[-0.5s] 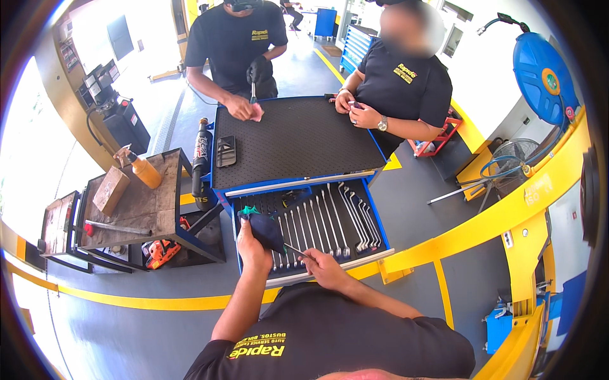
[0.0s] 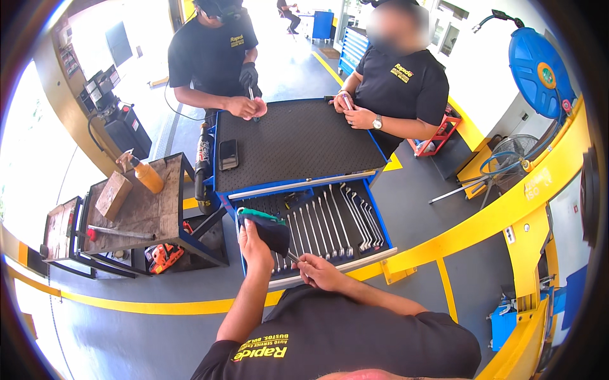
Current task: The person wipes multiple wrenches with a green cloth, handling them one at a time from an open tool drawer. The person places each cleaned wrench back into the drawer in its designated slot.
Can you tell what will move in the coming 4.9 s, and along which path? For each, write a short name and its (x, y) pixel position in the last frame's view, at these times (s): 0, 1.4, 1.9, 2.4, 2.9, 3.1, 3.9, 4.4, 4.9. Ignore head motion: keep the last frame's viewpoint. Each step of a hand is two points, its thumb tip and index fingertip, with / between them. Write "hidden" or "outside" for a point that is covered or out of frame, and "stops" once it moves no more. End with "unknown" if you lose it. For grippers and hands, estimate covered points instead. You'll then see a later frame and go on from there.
green and dark blue cloth: (267, 229) (288, 261) (286, 262) (272, 248) (268, 257) (261, 255) (292, 272) (263, 255) (270, 243)
large silver combination wrench: (290, 255) (317, 230) (330, 228) (318, 245) (316, 242) (305, 252) (332, 244) (303, 247) (300, 257)
left hand: (244, 220)/(257, 218) (287, 254)/(282, 258) (283, 258)/(290, 250) (267, 249)/(275, 239) (265, 255)/(273, 246) (252, 245)/(261, 242) (291, 272)/(296, 265) (254, 253)/(261, 242) (266, 245)/(271, 237)
right hand: (298, 263)/(296, 267) (351, 188)/(335, 195) (369, 199)/(354, 211) (352, 248)/(346, 231) (334, 256)/(324, 237) (327, 283)/(313, 247) (320, 249)/(314, 245) (350, 248)/(336, 237) (322, 277)/(321, 272)

